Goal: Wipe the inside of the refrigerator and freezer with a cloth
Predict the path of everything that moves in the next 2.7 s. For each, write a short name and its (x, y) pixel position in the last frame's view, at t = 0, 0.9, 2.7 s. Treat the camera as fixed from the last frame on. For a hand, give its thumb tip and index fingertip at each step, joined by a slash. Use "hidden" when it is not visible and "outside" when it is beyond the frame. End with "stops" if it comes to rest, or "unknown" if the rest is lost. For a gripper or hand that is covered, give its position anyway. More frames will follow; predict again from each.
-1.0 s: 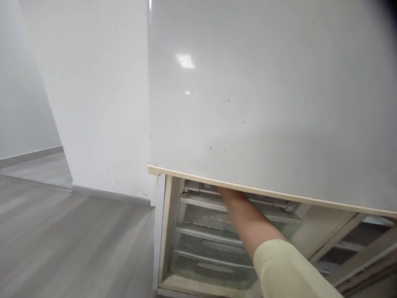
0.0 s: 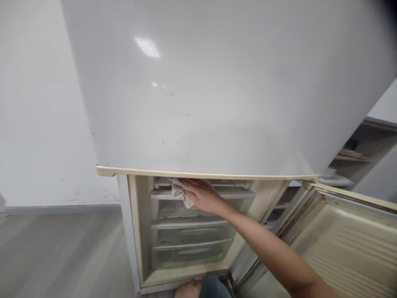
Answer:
off-white cleaning cloth: (182, 193) hidden (233, 204)
translucent plastic freezer drawer: (200, 207) (200, 207) (209, 240)
left hand: outside/(202, 290) (199, 222)/(198, 213) (220, 248)/(233, 262)

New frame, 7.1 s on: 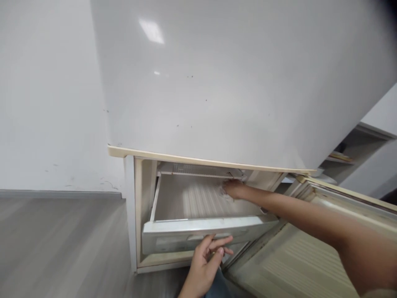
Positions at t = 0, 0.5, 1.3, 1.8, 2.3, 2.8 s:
off-white cleaning cloth: (227, 191) (213, 184) (167, 185) (208, 183) (169, 179) (177, 205)
translucent plastic freezer drawer: (208, 222) (207, 223) (203, 224) (203, 223) (199, 221) (207, 223)
left hand: (221, 248)/(220, 232) (221, 252)/(218, 234) (218, 257)/(214, 235) (219, 256)/(214, 235) (221, 253)/(217, 231) (223, 255)/(223, 241)
right hand: (222, 190)/(222, 191) (211, 182)/(208, 179) (167, 189)/(164, 184) (206, 183)/(205, 179) (169, 179)/(170, 176) (182, 220)/(169, 217)

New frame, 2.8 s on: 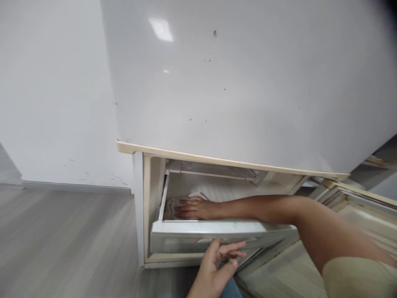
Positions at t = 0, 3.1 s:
off-white cleaning cloth: (185, 204) (268, 218)
left hand: (235, 262)/(234, 247) (233, 263)/(226, 237)
right hand: (190, 220)/(176, 216) (241, 216)/(247, 217)

